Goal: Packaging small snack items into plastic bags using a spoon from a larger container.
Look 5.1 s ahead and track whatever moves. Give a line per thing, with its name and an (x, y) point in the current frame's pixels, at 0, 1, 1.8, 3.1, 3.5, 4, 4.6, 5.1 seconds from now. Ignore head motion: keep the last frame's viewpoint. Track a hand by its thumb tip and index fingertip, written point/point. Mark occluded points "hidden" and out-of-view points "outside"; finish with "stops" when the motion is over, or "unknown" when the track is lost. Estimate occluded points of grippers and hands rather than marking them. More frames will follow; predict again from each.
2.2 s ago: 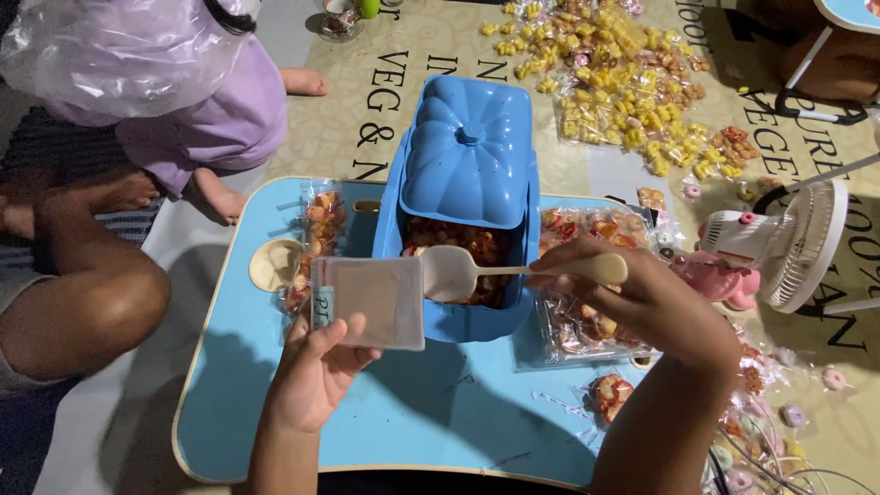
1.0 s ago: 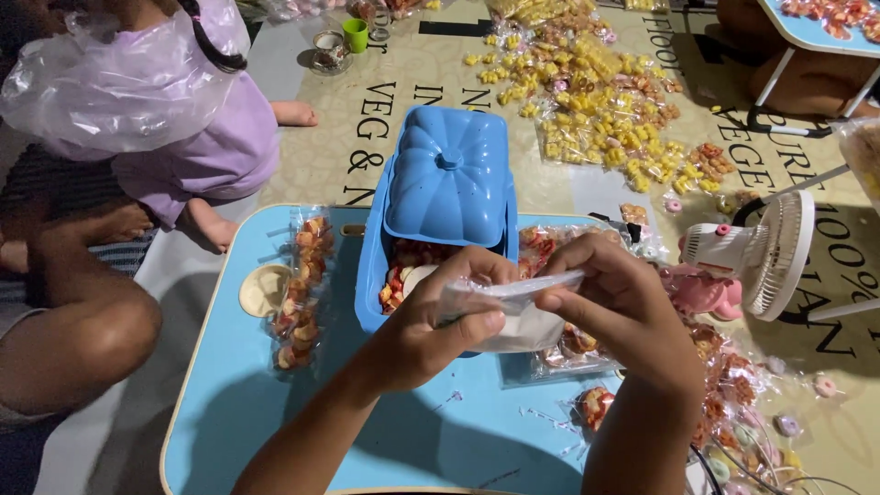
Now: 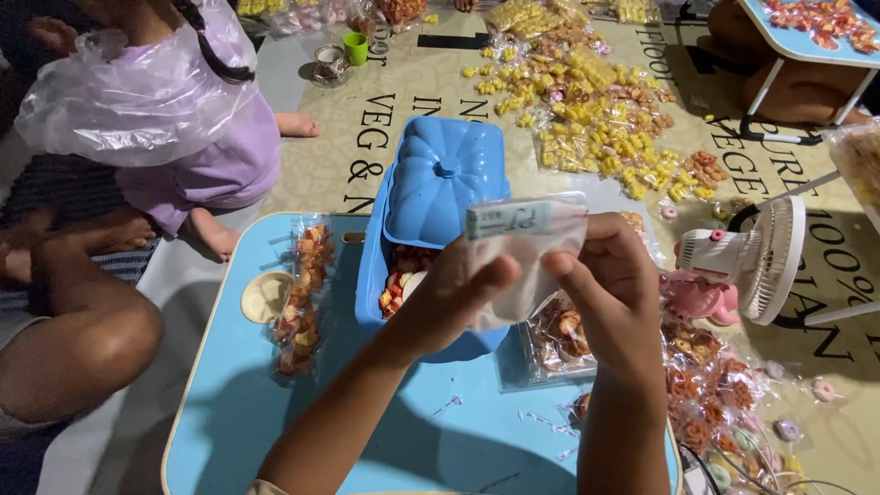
labeled pack of plastic bags: (525, 258) (589, 286) (670, 301) (711, 305) (700, 304) (700, 300) (703, 311) (713, 331)
left hand: (508, 267)/(533, 253) (561, 340)/(557, 323) (600, 397)/(585, 380) (584, 371)/(591, 369) (581, 361)/(566, 358) (579, 340)/(586, 331) (585, 348)/(587, 331) (611, 419)/(628, 375)
right hand: (550, 257)/(556, 242) (617, 238)/(597, 237) (672, 242)/(638, 228) (740, 254)/(722, 246) (735, 252)/(712, 250) (757, 272)/(715, 252) (779, 316)/(712, 245) (744, 341)/(694, 242)

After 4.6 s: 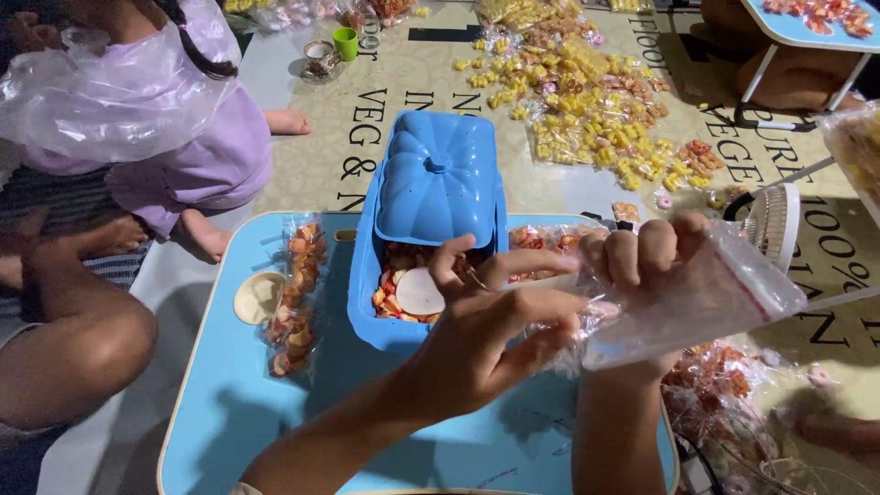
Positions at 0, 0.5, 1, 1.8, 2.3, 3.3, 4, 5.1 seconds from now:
labeled pack of plastic bags: (687, 297) (698, 317) (696, 317) (690, 310) (672, 298) (592, 231) (730, 242) (503, 413)
single clear plastic bag: hidden hidden hidden hidden hidden hidden (355, 211) (559, 371)
left hand: (570, 339)/(570, 322) (597, 409)/(614, 365) (600, 368)/(613, 357) (605, 329)/(618, 331) (591, 323)/(591, 304) (479, 252)/(453, 251) (268, 252)/(260, 242) (471, 412)/(466, 388)
right hand: (765, 300)/(696, 230) (731, 326)/(679, 228) (703, 272)/(671, 229) (716, 294)/(670, 241) (739, 271)/(688, 263) (603, 246)/(636, 234) (777, 268)/(804, 276) (531, 383)/(544, 355)

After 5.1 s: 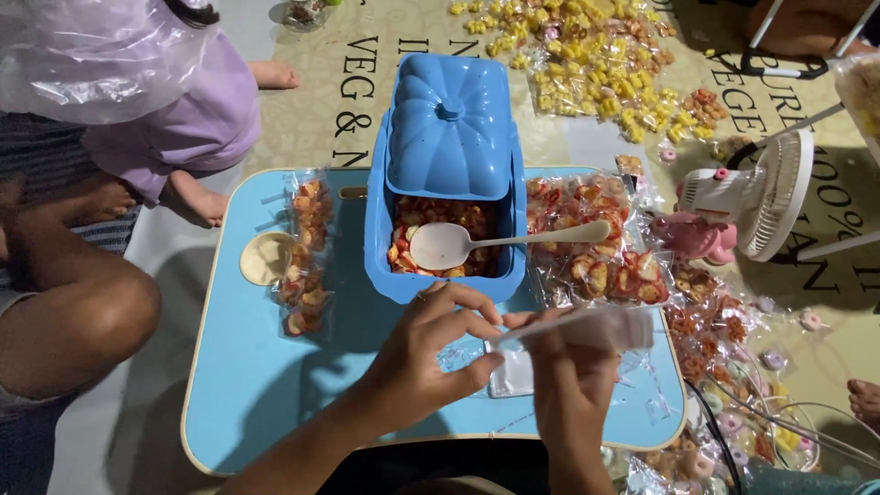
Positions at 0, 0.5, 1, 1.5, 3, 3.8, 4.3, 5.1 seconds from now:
cream plastic spoon: (502, 241) (502, 241) (502, 241) (502, 241) (502, 241) (508, 245) (552, 285) (682, 250)
single clear plastic bag: (575, 330) (493, 350) (451, 367) (437, 360) (445, 362) stops
blue container lid: (448, 127) (448, 127) (448, 127) (448, 127) (448, 127) (461, 130) (465, 139) (464, 204)
left hand: (500, 369)/(493, 345) (468, 327)/(466, 308) (237, 258)/(217, 224) (265, 284)/(255, 259) (302, 277)/(289, 283) (427, 163)/(427, 126) (463, 125)/(468, 106) (459, 196)/(467, 176)
right hand: (550, 341)/(562, 314) (517, 356)/(516, 333) (469, 389)/(462, 378) (450, 401)/(438, 373) (440, 393)/(437, 370) (563, 242)/(556, 223) (595, 340)/(585, 328) (747, 320)/(745, 310)

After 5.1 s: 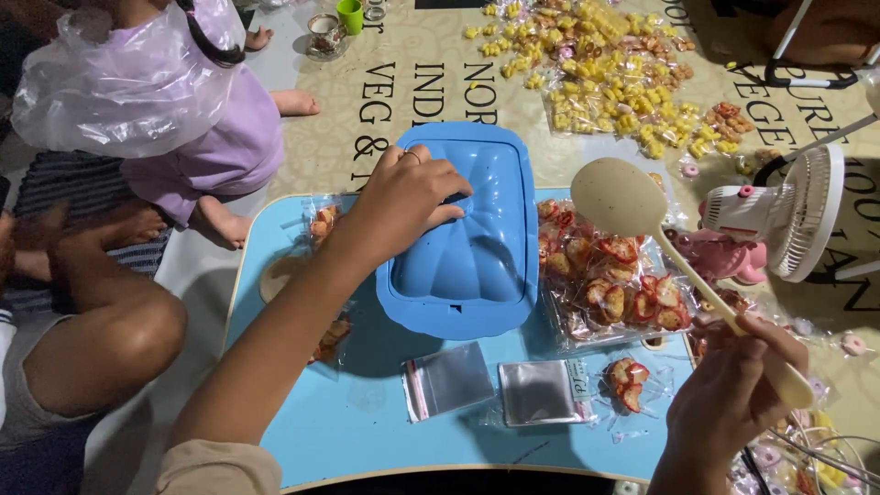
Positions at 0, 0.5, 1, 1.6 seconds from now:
cream plastic spoon: (681, 264) (513, 230) (476, 219) (469, 217)
left hand: (456, 213)/(463, 192) (433, 200)/(429, 159) (363, 223)/(360, 184) (306, 237)/(296, 197)
right hand: (752, 336)/(750, 325) (526, 285)/(514, 269) (503, 286)/(474, 257) (514, 296)/(468, 250)

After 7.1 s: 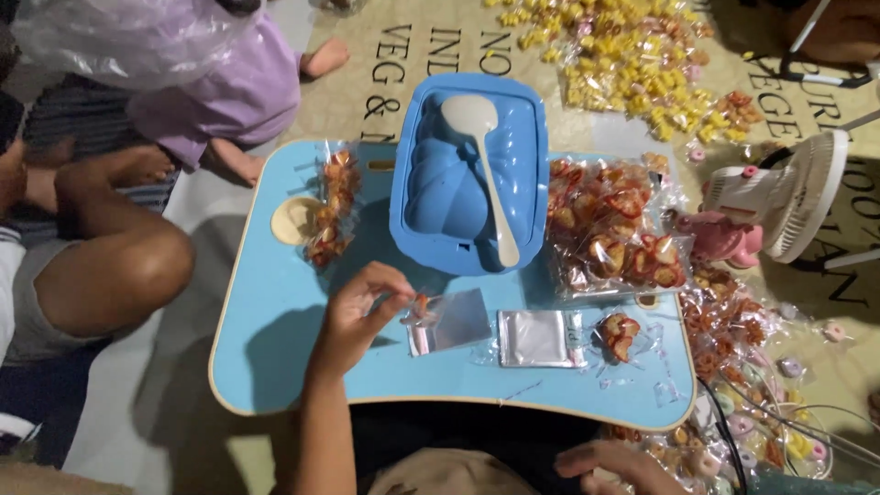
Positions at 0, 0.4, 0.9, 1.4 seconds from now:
small wrapped snack piece: (419, 305) (467, 315) (486, 317) (488, 325)
left hand: (408, 305)/(407, 298) (450, 318)/(449, 303) (462, 326)/(462, 314) (478, 347)/(472, 295)
right hand: (592, 439)/(573, 435) (484, 334)/(485, 321) (503, 328)/(506, 318) (501, 328)/(502, 320)

